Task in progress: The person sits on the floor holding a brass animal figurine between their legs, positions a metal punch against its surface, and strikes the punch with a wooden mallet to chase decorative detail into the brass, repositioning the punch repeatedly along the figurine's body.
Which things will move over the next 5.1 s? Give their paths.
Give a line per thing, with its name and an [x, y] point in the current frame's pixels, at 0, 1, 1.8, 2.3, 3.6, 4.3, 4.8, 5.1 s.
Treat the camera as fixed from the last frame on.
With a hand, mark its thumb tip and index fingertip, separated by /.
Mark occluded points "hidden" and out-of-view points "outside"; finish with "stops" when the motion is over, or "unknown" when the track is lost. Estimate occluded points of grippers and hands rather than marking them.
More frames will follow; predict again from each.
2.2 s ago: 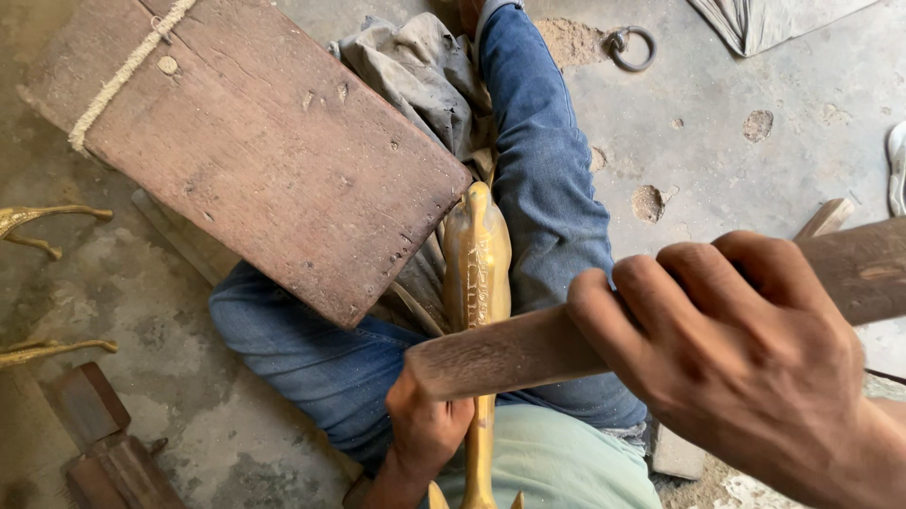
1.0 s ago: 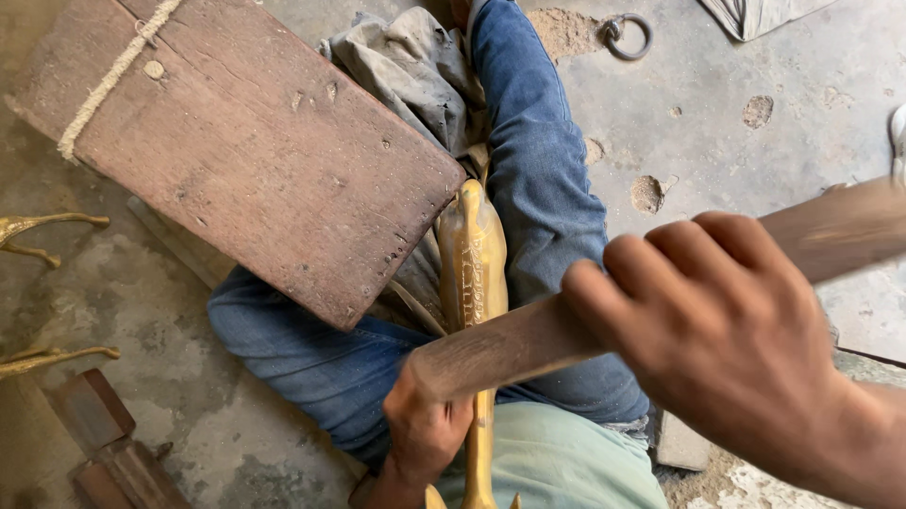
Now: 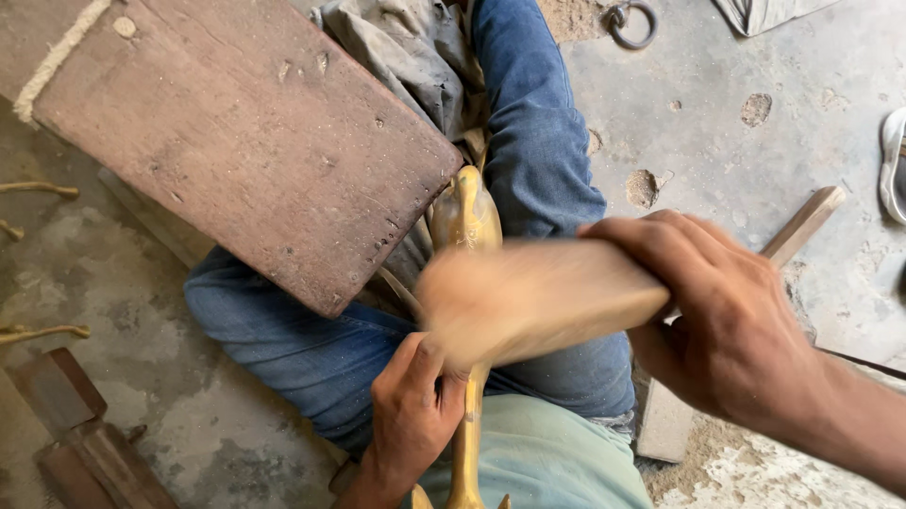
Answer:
wooden mallet: [580, 294] [598, 292] [634, 240] [736, 188] [819, 299] [697, 276] [729, 276] [830, 261]
metal punch: hidden hidden [401, 263] [503, 209] [521, 231] [536, 259] [536, 261] [526, 238]
left hand: [469, 355]/[454, 335] [466, 358]/[446, 343] [435, 281]/[413, 260] [514, 241]/[510, 184] [517, 253]/[533, 214] [514, 256]/[539, 240] [519, 266]/[532, 243] [515, 260]/[530, 222]
right hand: [628, 302]/[599, 227] [623, 293]/[588, 230] [595, 286]/[611, 282] [657, 283]/[691, 234] [738, 295]/[775, 269] [729, 278]/[755, 268] [744, 281]/[766, 270] [771, 287]/[796, 245]

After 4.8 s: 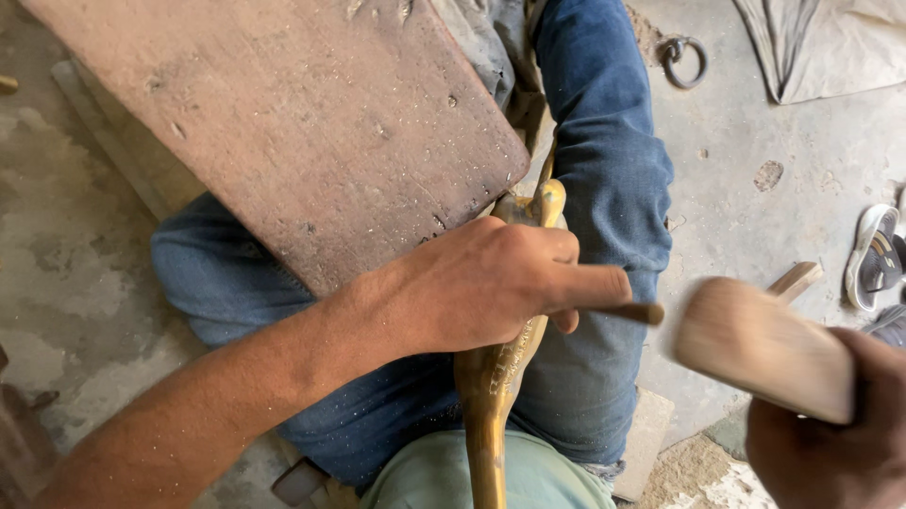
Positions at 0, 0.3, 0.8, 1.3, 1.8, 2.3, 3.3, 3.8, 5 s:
wooden mallet: [776, 356] [874, 361] [747, 354] [790, 322] [762, 352] [752, 319] [905, 223] [644, 169] [692, 329]
metal punch: [612, 310] [609, 283] [606, 319] [605, 286] [605, 308] [596, 296] [556, 238] [547, 239] [556, 288]
left hand: [587, 310]/[612, 289] [587, 303]/[621, 267] [580, 304]/[611, 298] [583, 299]/[619, 270] [574, 293]/[601, 295] [576, 308]/[597, 278] [565, 280]/[566, 219] [557, 278]/[548, 234] [559, 301]/[594, 287]
right hand: [789, 365]/[821, 360] [805, 372]/[841, 337] [768, 391]/[808, 352] [783, 359]/[818, 342] [759, 368]/[810, 339] [778, 359]/[812, 340] [785, 242]/[808, 234] [736, 215]/[743, 138] [728, 353]/[759, 330]

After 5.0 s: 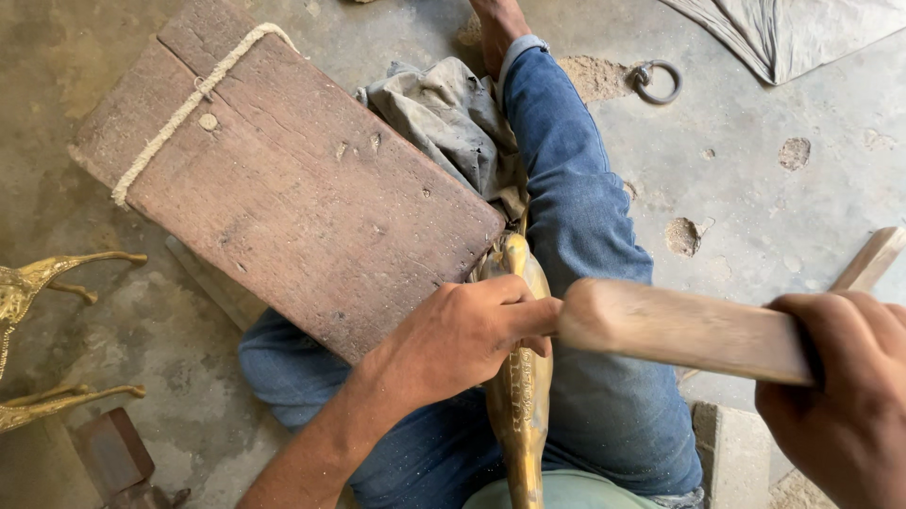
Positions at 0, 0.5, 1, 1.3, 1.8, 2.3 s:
wooden mallet: [708, 334] [781, 274] [820, 176] [797, 210] [725, 314] [750, 287]
metal punch: [538, 325] [521, 270] [543, 252] [562, 273] [557, 296] [570, 290]
left hand: [545, 335]/[569, 317] [535, 294]/[524, 250] [556, 290]/[540, 246] [557, 301]/[565, 258] [552, 309]/[566, 279] [561, 307]/[578, 275]
right hand: [753, 351]/[773, 320] [717, 339]/[757, 320] [745, 281]/[775, 229] [752, 292]/[801, 235] [795, 343]/[807, 280] [784, 311]/[800, 248]

